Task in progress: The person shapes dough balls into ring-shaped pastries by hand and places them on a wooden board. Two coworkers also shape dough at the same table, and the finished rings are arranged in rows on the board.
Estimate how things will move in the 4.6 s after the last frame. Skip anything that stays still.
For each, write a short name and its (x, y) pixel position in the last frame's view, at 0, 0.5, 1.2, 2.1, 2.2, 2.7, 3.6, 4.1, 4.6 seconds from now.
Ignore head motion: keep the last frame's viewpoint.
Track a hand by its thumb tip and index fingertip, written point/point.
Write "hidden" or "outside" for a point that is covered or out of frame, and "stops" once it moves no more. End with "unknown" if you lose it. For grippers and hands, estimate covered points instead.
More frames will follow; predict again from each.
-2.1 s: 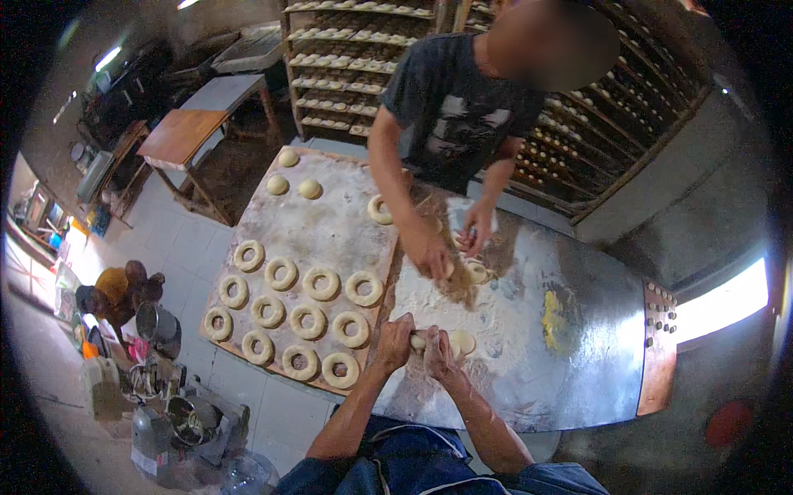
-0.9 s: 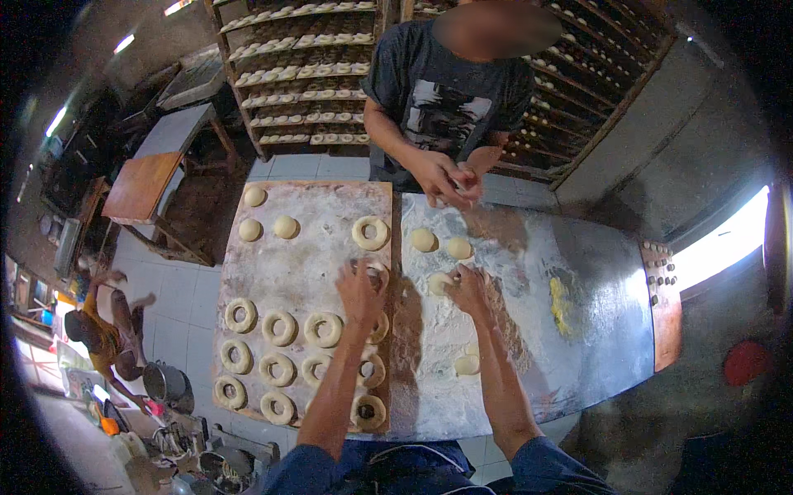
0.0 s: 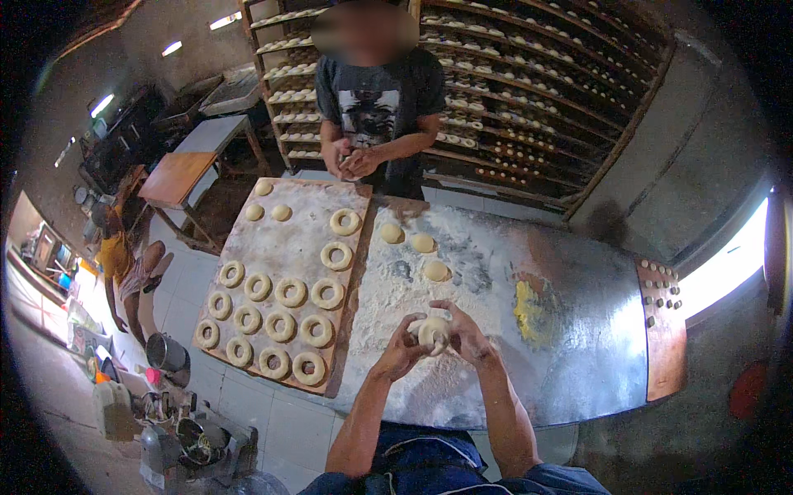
pale dough piece: (432, 332) (428, 331) (374, 325) (295, 251) (302, 251) stops
pale dough piece: (417, 333) (417, 333) (417, 333) (417, 333) (417, 333) (430, 339) (450, 350) (427, 356) (362, 331)
left hand: (434, 342)/(428, 316) (416, 321)/(420, 330) (362, 307)/(364, 318) (294, 238)/(292, 243) (303, 242)/(300, 242) (363, 298)/(359, 286) (440, 348)/(441, 340) (425, 340)/(423, 344) (354, 314)/(359, 322)
right hand: (443, 324)/(434, 309) (435, 326)/(436, 316) (384, 318)/(390, 321) (317, 281)/(337, 256) (329, 313)/(346, 288) (435, 350)/(443, 341) (463, 338)/(454, 346) (440, 335)/(427, 348) (373, 313)/(368, 331)

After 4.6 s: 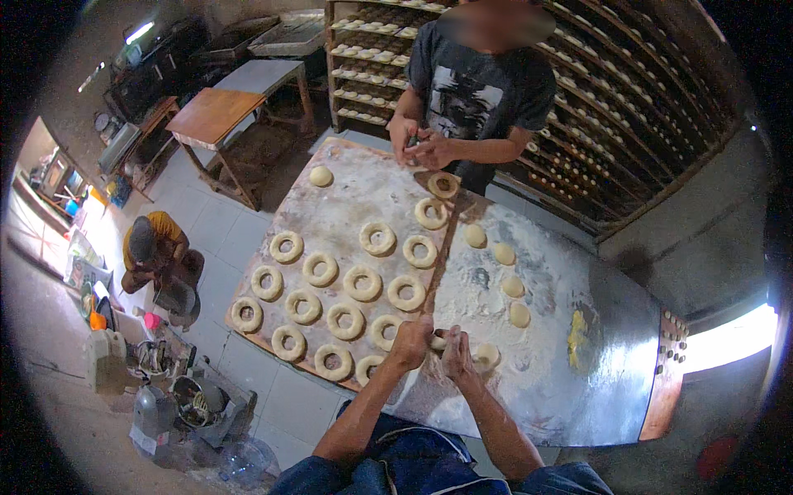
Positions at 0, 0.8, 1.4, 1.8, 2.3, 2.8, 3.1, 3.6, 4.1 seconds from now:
pale dough piece: (439, 342) (344, 230) (336, 232) stops
pale dough piece: (487, 355) (487, 355) (487, 355) (487, 372) (519, 390) (497, 379) (484, 373) (421, 322) (347, 274)
left hand: (429, 321)/(429, 328) (327, 213)/(328, 225) (355, 250)/(346, 236) (482, 372)/(484, 360) (513, 387)/(517, 371) (505, 365)/(500, 368) (480, 357)/(474, 367) (409, 305)/(403, 314) (333, 249)/(345, 265)
right hand: (453, 324)/(436, 338) (345, 243)/(370, 225) (492, 368)/(503, 358) (483, 380)/(500, 368) (508, 397)/(521, 369) (523, 364)/(502, 376) (498, 355)/(481, 366) (426, 319)/(422, 312) (354, 263)/(362, 272)

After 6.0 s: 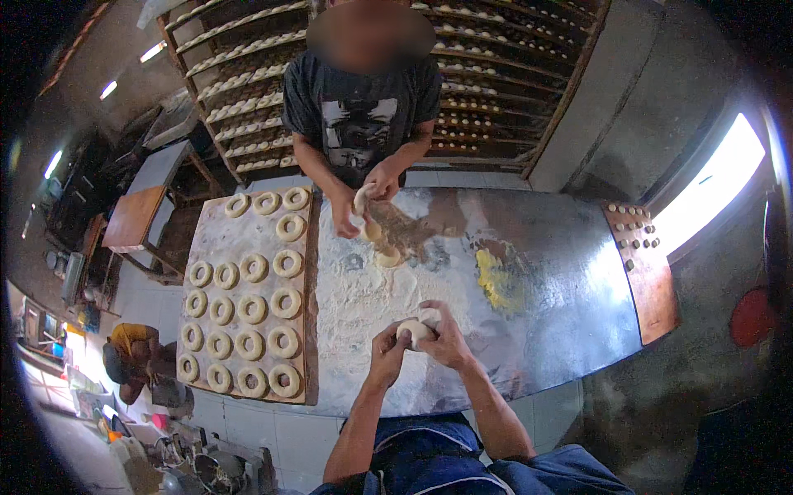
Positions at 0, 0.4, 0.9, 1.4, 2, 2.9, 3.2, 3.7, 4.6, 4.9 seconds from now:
pale dough piece: (414, 330) (419, 326) (385, 332) (325, 312) (257, 249) (254, 232) stops
pale dough piece: (388, 256) (388, 256) (388, 256) (388, 256) (388, 256) (379, 281) (395, 305) (410, 319) (296, 287) (260, 273)
left hand: (414, 332)/(414, 322) (393, 327)/(394, 317) (378, 321)/(382, 327) (294, 295)/(304, 307) (239, 234)/(246, 243) (374, 285)/(376, 278) (391, 308)/(390, 293) (384, 304)/(393, 305) (266, 271)/(278, 281) (233, 257)/(247, 266)
right hand: (415, 342)/(421, 312) (433, 315)/(426, 309) (390, 310)/(379, 323) (332, 302)/(335, 305) (259, 253)/(265, 240) (381, 288)/(397, 265) (398, 314)/(390, 285) (411, 297)/(409, 299) (325, 278)/(325, 275) (279, 260)/(286, 270)

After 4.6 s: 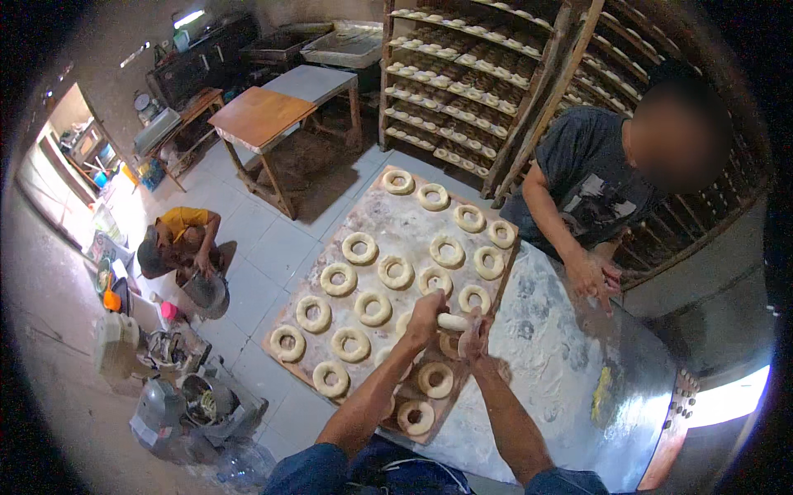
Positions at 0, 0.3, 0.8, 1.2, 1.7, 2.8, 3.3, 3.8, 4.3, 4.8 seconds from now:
pale dough piece: (454, 322) (430, 292) (408, 227) (414, 223) (414, 223) (414, 223) hidden hidden hidden hidden
left hand: (446, 298)/(447, 311) (414, 261)/(422, 278) (400, 219)/(390, 219) (396, 273)/(381, 265) (346, 369)/(338, 362) outside outside outside outside (369, 398)/(363, 384)
right hand: (471, 320)/(469, 314) (447, 284)/(441, 293) (420, 274)/(442, 257) (465, 357)/(471, 342) (537, 423)/(547, 410) (570, 423)/(578, 412) (552, 439)/(552, 435) (561, 445)/(562, 436) (427, 426)/(429, 408) (393, 430)/(392, 412)

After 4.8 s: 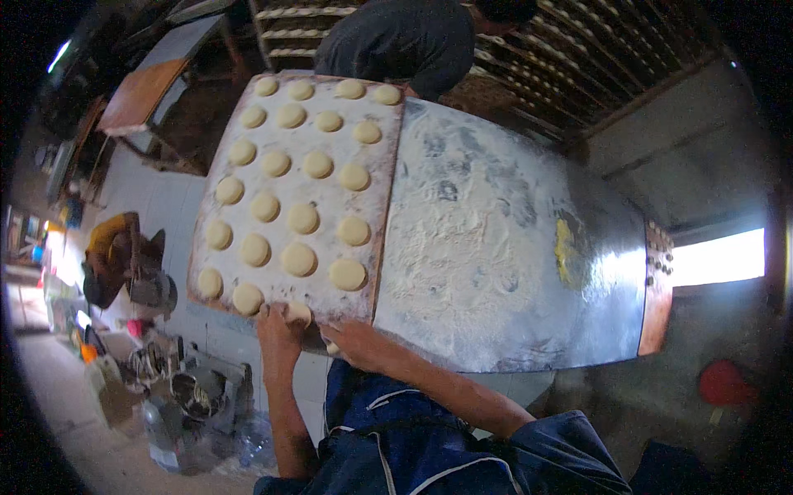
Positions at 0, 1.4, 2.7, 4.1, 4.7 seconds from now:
pale dough piece: (332, 345) (512, 308) (339, 313) (333, 317) (333, 317)
pale dough piece: (296, 314) (442, 271) (442, 271) (505, 292) (509, 300)
left hand: (301, 322)/(288, 309) (510, 290)/(500, 293) (304, 301)/(315, 310) (505, 299)/(498, 282) (516, 303)/(511, 289)
right hand: (338, 350)/(329, 330) (512, 290)/(492, 301) (346, 333)/(352, 308) (506, 298)/(517, 286) (526, 282)/(508, 284)

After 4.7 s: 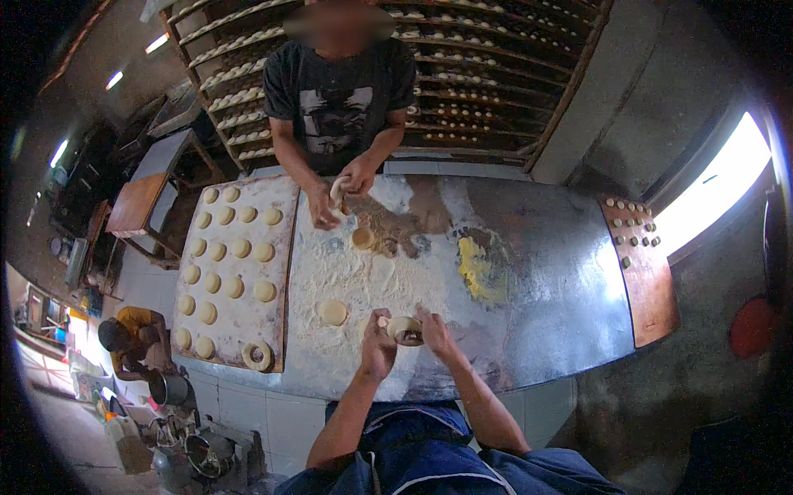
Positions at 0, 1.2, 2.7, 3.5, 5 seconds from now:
pale dough piece: (403, 328) (319, 335) (265, 320) stops
pale dough piece: (233, 287) (233, 287) (242, 286) (323, 290) (323, 290)
pale dough piece: (264, 291) (264, 291) (273, 295) (375, 296) (330, 324)
left hand: (398, 329)/(395, 316) (296, 317)/(307, 330) (246, 291)/(237, 283) (374, 304)/(373, 292) (300, 301)/(313, 316)
right hand: (422, 308)/(411, 314) (327, 322)/(328, 329) (278, 301)/(276, 286) (380, 305)/(392, 288) (343, 322)/(345, 312)

